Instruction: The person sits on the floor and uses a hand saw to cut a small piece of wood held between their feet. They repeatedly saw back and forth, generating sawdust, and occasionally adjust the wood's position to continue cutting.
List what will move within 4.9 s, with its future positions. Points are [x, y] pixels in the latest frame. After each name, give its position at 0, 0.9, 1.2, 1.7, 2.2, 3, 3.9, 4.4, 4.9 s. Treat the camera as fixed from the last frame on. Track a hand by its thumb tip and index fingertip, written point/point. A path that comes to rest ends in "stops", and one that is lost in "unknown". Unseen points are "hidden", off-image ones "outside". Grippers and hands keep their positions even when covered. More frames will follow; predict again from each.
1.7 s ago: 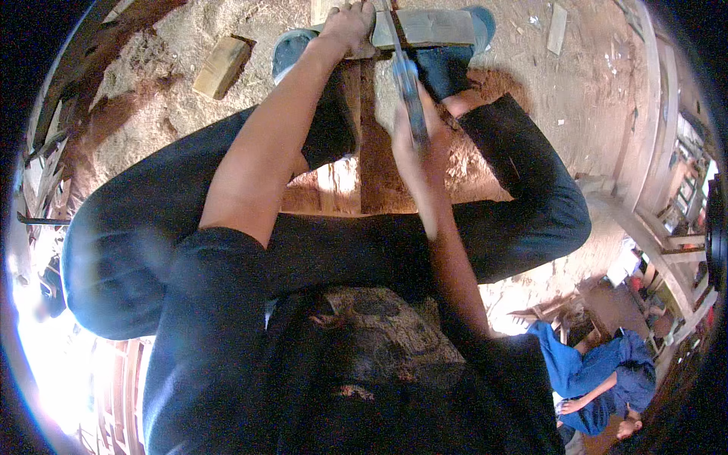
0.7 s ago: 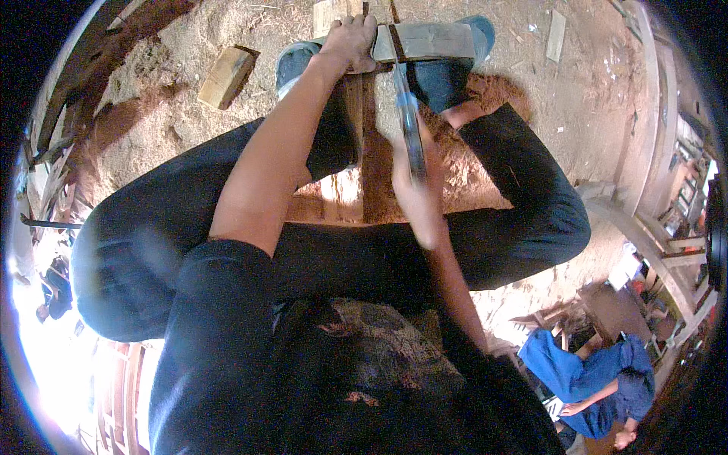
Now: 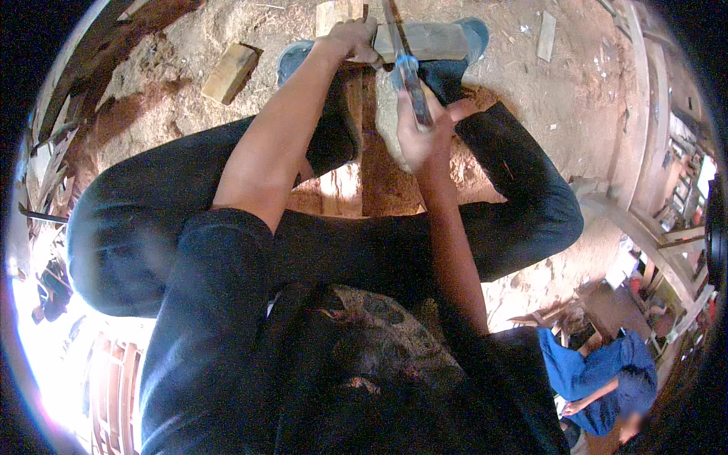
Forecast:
hand saw with blue-banded handle: [406, 61] [418, 115] [400, 66] [426, 169] [436, 168] [419, 127] [407, 79] [396, 47] [396, 75]
right hand: [400, 96]/[403, 87] [414, 149]/[420, 130] [392, 103]/[401, 87] [424, 216]/[435, 193] [434, 212]/[442, 189] [416, 171]/[424, 148] [411, 119]/[414, 105] [393, 95]/[400, 73] [390, 113]/[402, 90]

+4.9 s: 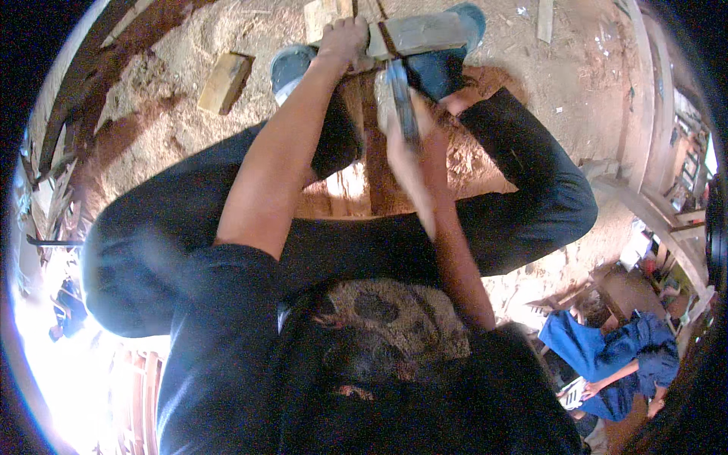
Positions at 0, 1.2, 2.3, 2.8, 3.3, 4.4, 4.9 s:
hand saw with blue-banded handle: [396, 73] [399, 63] [421, 111] [401, 51] [404, 75] [399, 57] [411, 78]
left hand: [360, 64]/[355, 27] [367, 65]/[355, 28] [386, 65]/[367, 25] [378, 66]/[362, 28] [376, 63]/[357, 27] [377, 69]/[360, 30] [375, 63]/[364, 32]
right hand: [393, 112]/[403, 87] [396, 96]/[394, 88] [424, 147]/[435, 118] [403, 93]/[412, 67] [409, 112]/[418, 80] [397, 99]/[407, 72] [415, 113]/[423, 88]

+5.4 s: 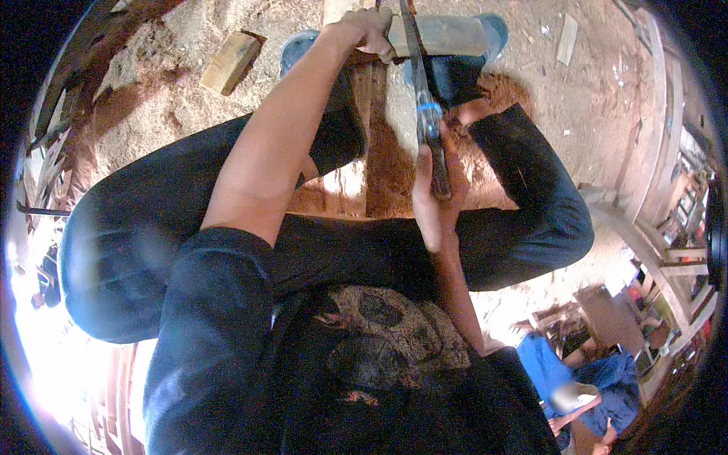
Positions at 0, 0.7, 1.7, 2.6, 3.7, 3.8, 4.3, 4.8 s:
hand saw with blue-banded handle: [428, 106] [421, 103] [413, 48] [428, 92] [425, 106] [424, 115] [435, 127] [431, 124]
left hand: [383, 58]/[376, 24] [383, 55]/[381, 18] [369, 54]/[375, 19] [394, 45]/[389, 44] [385, 60]/[372, 33] [379, 59]/[374, 32] [385, 56]/[373, 23] [384, 60]/[376, 23]
right hand: [425, 143]/[439, 119] [416, 147]/[431, 117] [398, 78]/[412, 59] [426, 136]/[437, 114] [421, 149]/[434, 126] [416, 157]/[430, 134] [434, 171]/[445, 147] [427, 174]/[441, 150]

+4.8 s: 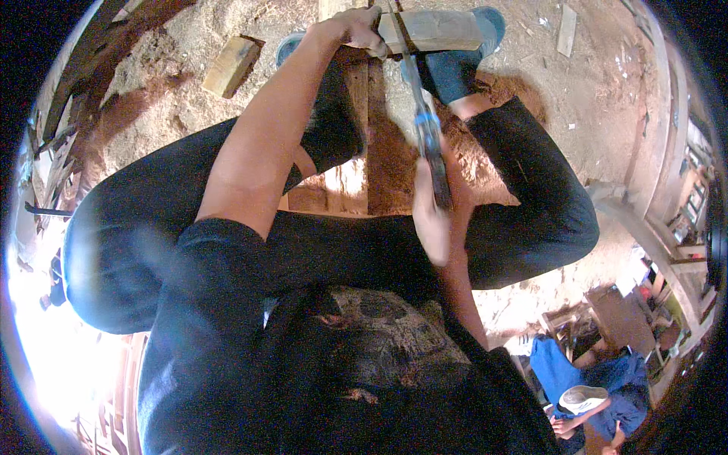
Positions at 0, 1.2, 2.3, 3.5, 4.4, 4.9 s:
hand saw with blue-banded handle: [424, 117] [433, 136] [429, 134] [417, 95] [412, 75] [410, 61]
right hand: [422, 168]/[436, 143] [436, 183]/[456, 158] [424, 176]/[441, 153] [416, 131]/[427, 105] [410, 116]/[418, 95] [406, 93]/[413, 73]

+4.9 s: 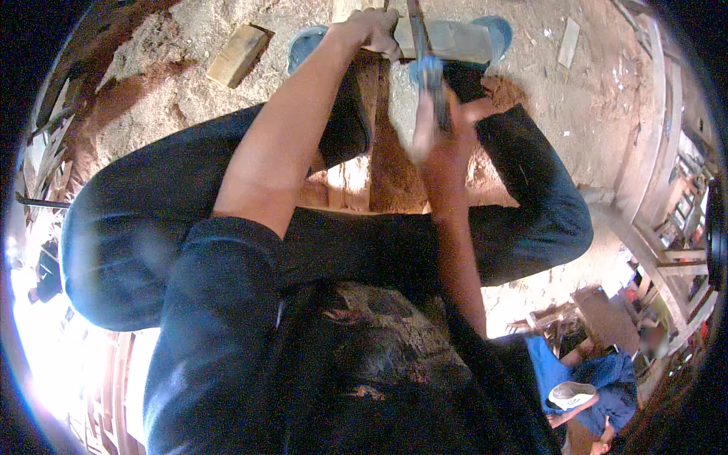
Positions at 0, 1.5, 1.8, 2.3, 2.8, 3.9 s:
hand saw with blue-banded handle: [429, 65] [461, 196] [464, 202] [443, 125] [420, 39] [425, 73]
left hand: [391, 59]/[388, 28] [399, 54]/[384, 13] [396, 55]/[384, 14] [394, 51]/[382, 13] [400, 54]/[383, 15] [404, 57]/[392, 25]
right hand: [423, 95]/[431, 76] [458, 247]/[479, 213] [462, 245]/[476, 213] [441, 166]/[454, 141] [409, 80]/[419, 56] [422, 109]/[440, 86]

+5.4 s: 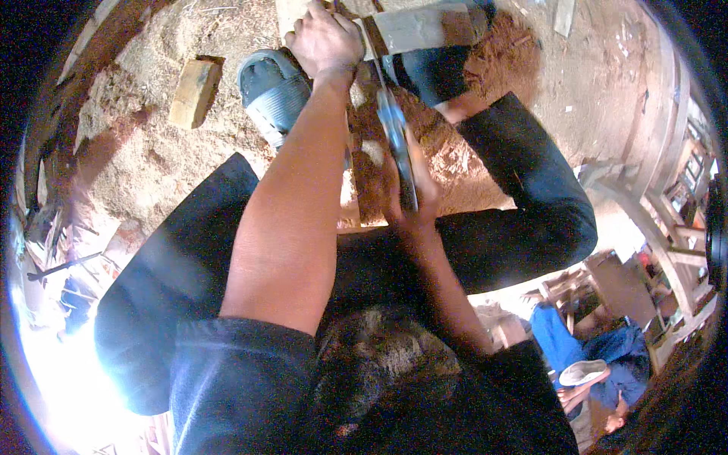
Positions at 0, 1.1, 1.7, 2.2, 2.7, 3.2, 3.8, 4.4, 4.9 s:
hand saw with blue-banded handle: [390, 113] [403, 119] [398, 90] [408, 145] [373, 57] [385, 73] [389, 58] [394, 125] [381, 55]
right hand: [384, 154]/[399, 120] [407, 166]/[412, 142] [399, 133]/[409, 110] [402, 179]/[410, 155] [364, 100]/[381, 70] [376, 121]/[390, 95] [382, 99]/[396, 74] [389, 159]/[397, 132] [379, 102]/[391, 77]

